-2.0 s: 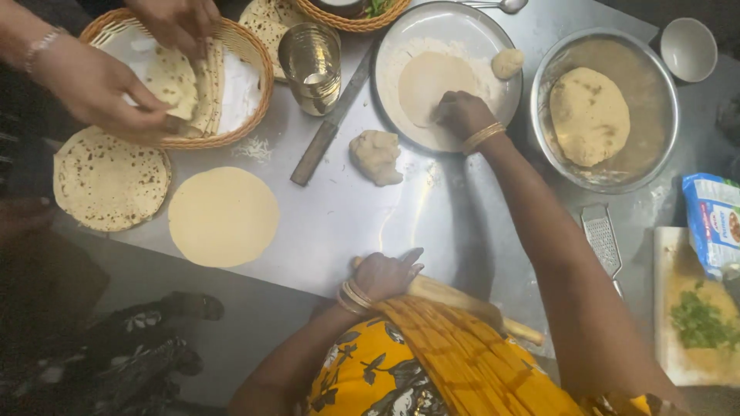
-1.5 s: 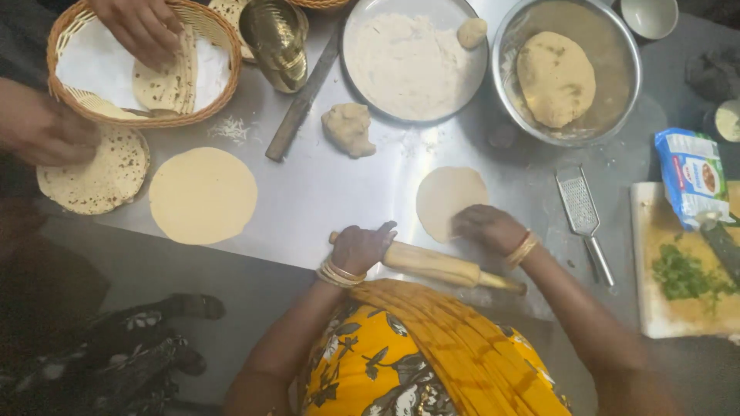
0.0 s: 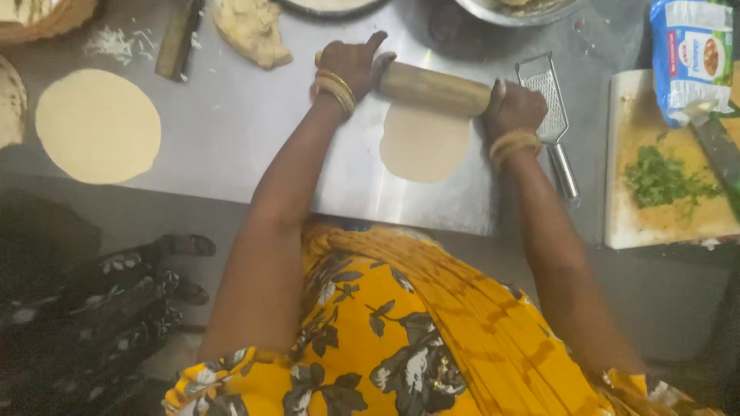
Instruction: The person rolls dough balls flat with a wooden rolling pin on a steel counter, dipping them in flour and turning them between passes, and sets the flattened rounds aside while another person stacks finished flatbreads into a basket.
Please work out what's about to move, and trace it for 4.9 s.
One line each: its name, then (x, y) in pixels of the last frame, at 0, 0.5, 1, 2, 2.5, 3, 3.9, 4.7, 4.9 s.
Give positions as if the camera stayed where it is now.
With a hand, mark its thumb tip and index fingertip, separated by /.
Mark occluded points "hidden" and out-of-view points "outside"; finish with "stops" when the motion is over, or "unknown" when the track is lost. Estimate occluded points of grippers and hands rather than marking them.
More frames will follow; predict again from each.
wooden rolling pin: (432, 88) (438, 89) (435, 103) (434, 218) (435, 222) (438, 188) (441, 97) (434, 167) (435, 103)
flat dough round: (425, 134) (425, 134) (425, 134) (429, 130) (456, 140) (433, 140) stops
left hand: (392, 75)/(381, 50) (395, 85)/(386, 51) (388, 66)/(365, 12) (399, 196)/(399, 167) (400, 198)/(399, 181) (393, 166)/(393, 151) (405, 44)/outside (394, 155)/(386, 111) (393, 52)/outside
right hand: (497, 97)/(496, 117) (508, 100)/(508, 112) (493, 55)/(503, 66) (433, 82)/(431, 79) (475, 118)/(470, 108) (494, 171)/(510, 138) (504, 71)/(511, 71) (496, 137)/(502, 126) (505, 55)/(507, 56)

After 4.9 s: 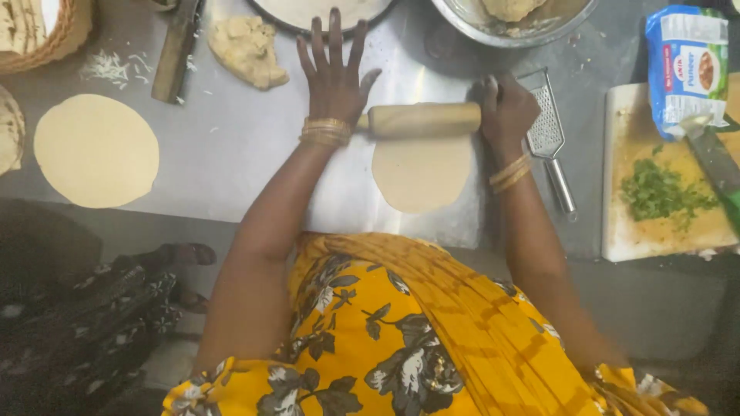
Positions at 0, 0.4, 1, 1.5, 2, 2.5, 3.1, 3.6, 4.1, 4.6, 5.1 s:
wooden rolling pin: (423, 120) (423, 185) (422, 230) (424, 236) (434, 182) (432, 185) (434, 209) (414, 227) (414, 225) (421, 231) (441, 109)
flat dough round: (422, 159) (419, 152) (421, 152) (429, 139) (434, 150) (434, 150) (437, 165) (427, 157) (427, 160) (418, 134) (427, 160)
left hand: (380, 71)/(361, 19) (379, 184)/(371, 154) (381, 206)/(382, 181) (387, 211)/(387, 190) (387, 147)/(380, 119) (382, 166)/(375, 121) (395, 192)/(390, 162) (378, 200)/(378, 174) (374, 198)/(377, 177) (383, 204)/(387, 182) (403, 95)/(391, 66)
right hand: (490, 73)/(491, 74) (450, 115)/(449, 106) (443, 120)/(442, 114) (471, 142)/(494, 101) (491, 176)/(502, 159) (492, 174)/(490, 172) (462, 110)/(457, 100) (441, 117)/(445, 103) (460, 124)/(458, 121) (458, 154)/(478, 118) (504, 115)/(509, 130)

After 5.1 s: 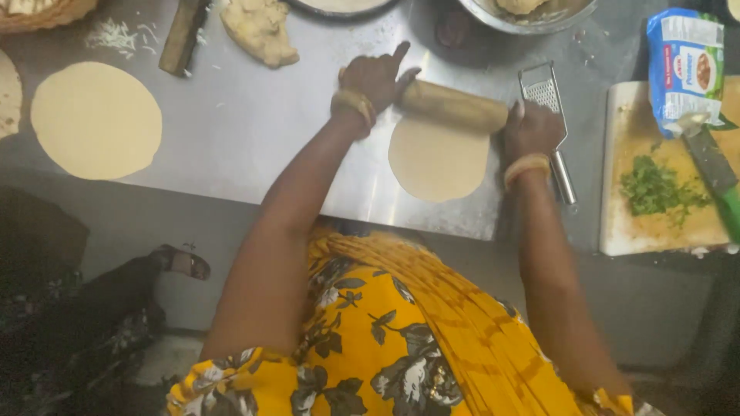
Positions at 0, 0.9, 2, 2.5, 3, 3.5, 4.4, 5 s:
wooden rolling pin: (452, 106) (438, 133) (414, 228) (426, 236) (454, 163) (457, 151) (390, 207) (401, 209)
flat dough round: (439, 150) (439, 150) (452, 167) (441, 138) (451, 171) (451, 171) (451, 135) (351, 93)
left hand: (417, 89)/(406, 58) (386, 102)/(379, 85) (374, 207)/(370, 198) (388, 210)/(387, 196) (412, 116)/(407, 101) (418, 113)/(417, 60) (356, 184)/(354, 158) (365, 189)/(360, 175)
right hand: (514, 118)/(516, 133) (503, 110)/(497, 116) (495, 152)/(486, 140) (481, 164)/(500, 130) (521, 164)/(517, 161) (525, 135)/(518, 131) (487, 100)/(496, 95) (423, 107)/(385, 99)

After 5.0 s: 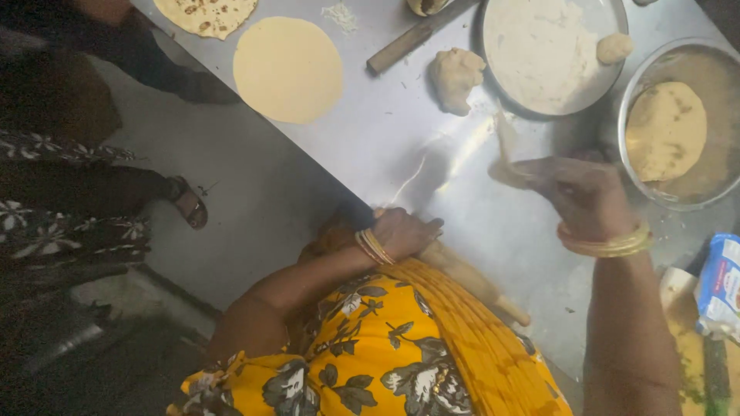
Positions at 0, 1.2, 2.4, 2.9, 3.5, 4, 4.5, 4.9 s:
wooden rolling pin: (457, 270) (470, 276) (469, 276) (473, 275) (467, 278) (480, 269) (473, 257) (473, 255)
flat dough round: (509, 153) (369, 137) stops
small dough ball: (614, 49) (565, 55) (572, 55) (581, 59) (596, 57) (571, 190) (524, 238) (525, 245)
left hand: (436, 238)/(435, 225) (450, 234)/(441, 230) (451, 231)/(441, 228) (453, 231)/(442, 228) (451, 237)/(441, 234) (459, 221)/(450, 217) (454, 226)/(445, 213) (438, 212)/(437, 206)
right hand: (544, 192)/(519, 172) (554, 66)/(567, 48) (565, 56)/(571, 48) (549, 84)/(567, 62) (585, 66)/(618, 41) (571, 193)/(605, 172) (524, 242)/(542, 227) (605, 184)/(655, 153)

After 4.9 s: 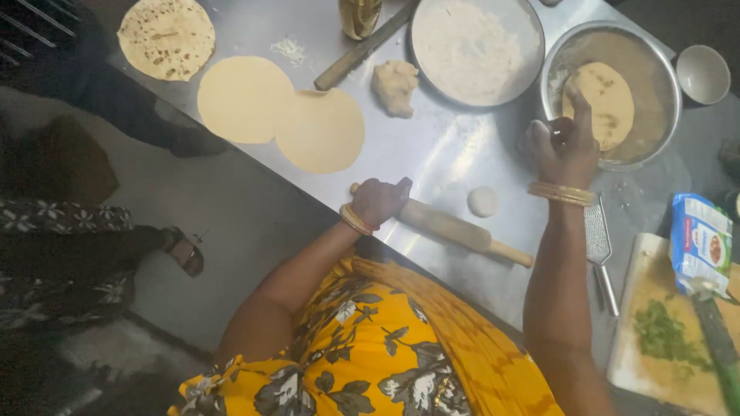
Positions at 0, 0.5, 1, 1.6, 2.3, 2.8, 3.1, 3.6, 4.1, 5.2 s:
wooden rolling pin: (444, 226) (451, 255) (487, 203) (485, 204) (489, 199) (487, 185) (480, 193) (488, 183) (480, 216) (480, 219)
left hand: (404, 193)/(401, 188) (423, 219)/(416, 214) (462, 148)/(461, 116) (455, 175)/(447, 136) (461, 180)/(457, 141) (450, 169)/(447, 137) (446, 169)/(438, 143) (455, 165)/(448, 138) (443, 200)/(434, 169) (449, 162)/(441, 139)
right hand: (537, 129)/(571, 90) (493, 209)/(509, 179) (544, 212)/(541, 227) (540, 209)/(543, 214) (539, 199)/(545, 210) (537, 191)/(539, 203) (535, 198)/(538, 209) (539, 185)/(541, 202) (533, 210)/(534, 217) (536, 219)/(531, 229)

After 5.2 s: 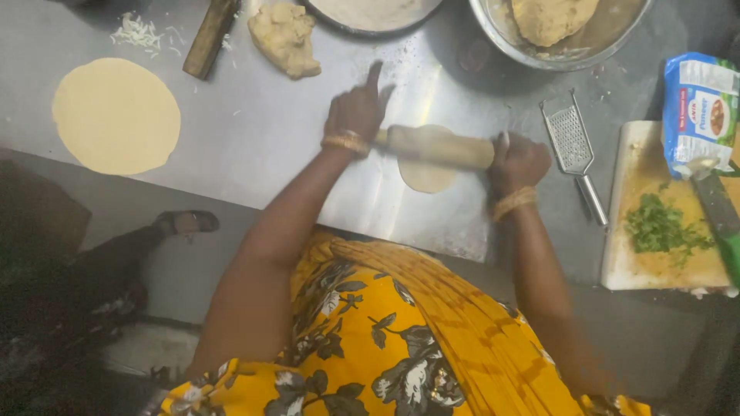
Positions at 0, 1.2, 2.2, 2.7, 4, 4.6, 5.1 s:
wooden rolling pin: (439, 148) (416, 204) (414, 198) (456, 173) (445, 149) (452, 124) (449, 167)
small dough ball: (429, 159) outside outside (455, 154) stops
left hand: (391, 88)/(377, 61) (374, 171)/(365, 145) (376, 164)/(372, 143) (420, 135)/(409, 121) (404, 122)/(393, 89) (416, 94)/(402, 54) (405, 153)/(394, 116)
right hand: (500, 133)/(497, 144) outside outside (513, 180)/(512, 185) (506, 147)/(503, 162) (512, 130)/(508, 146) (505, 162)/(504, 173)

